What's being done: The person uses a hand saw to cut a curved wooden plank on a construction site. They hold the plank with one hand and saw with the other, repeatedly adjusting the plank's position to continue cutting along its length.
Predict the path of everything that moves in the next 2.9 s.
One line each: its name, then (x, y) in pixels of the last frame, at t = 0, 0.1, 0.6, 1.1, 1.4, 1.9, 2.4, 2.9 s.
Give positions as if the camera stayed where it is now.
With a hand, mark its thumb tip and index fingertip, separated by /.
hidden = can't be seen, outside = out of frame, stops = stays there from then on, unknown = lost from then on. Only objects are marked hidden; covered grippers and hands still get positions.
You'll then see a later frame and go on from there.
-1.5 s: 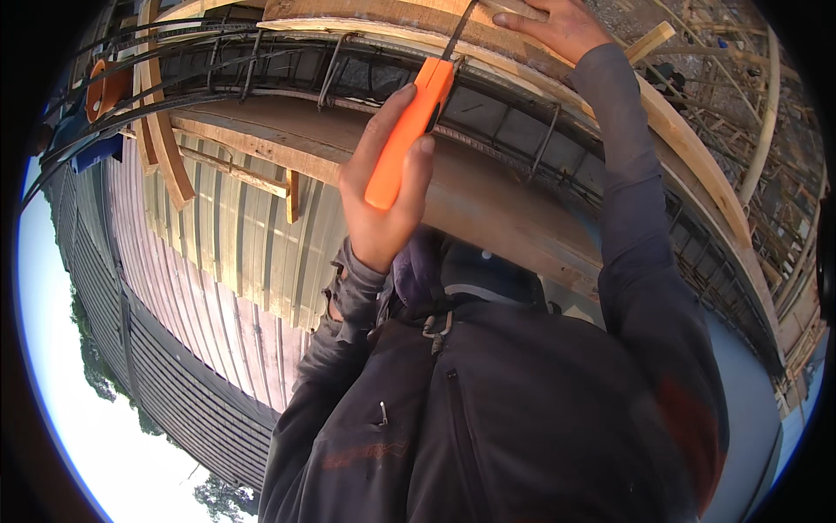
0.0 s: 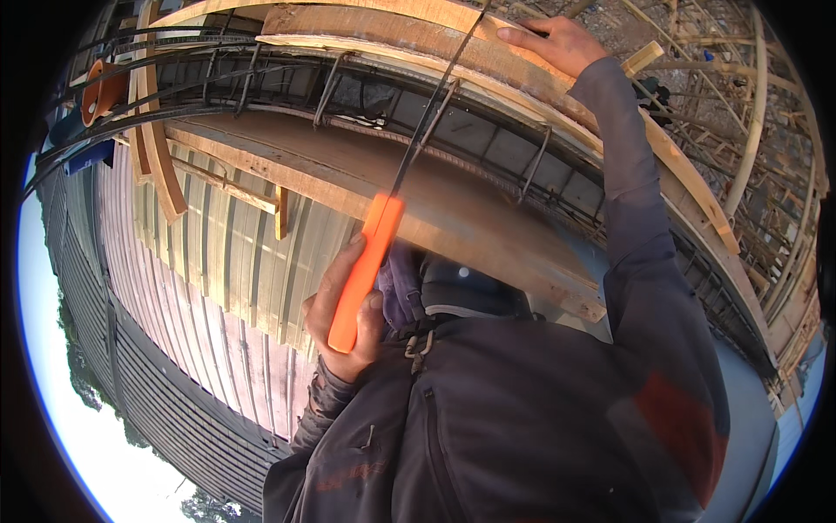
orange-handled hand saw: (384, 214) (398, 179) (419, 127) (439, 75) (455, 50) (456, 35) (464, 19) (468, 4)
long curved wooden plank: (507, 34) (506, 32) (498, 30) (498, 25) (510, 27) (502, 18) (505, 12) (506, 11)
left hand: (375, 287)/(358, 235) (387, 257)/(370, 203) (407, 197)/(393, 143) (430, 140)/(421, 94) (453, 98)/(436, 55) (451, 88)/(436, 43) (463, 69)/(451, 31) (466, 50)/(449, 9)
right hand: (505, 45)/(519, 25) (506, 45)/(524, 24) (485, 48)/(509, 32) (490, 28)/(516, 40) (495, 51)/(525, 18) stops

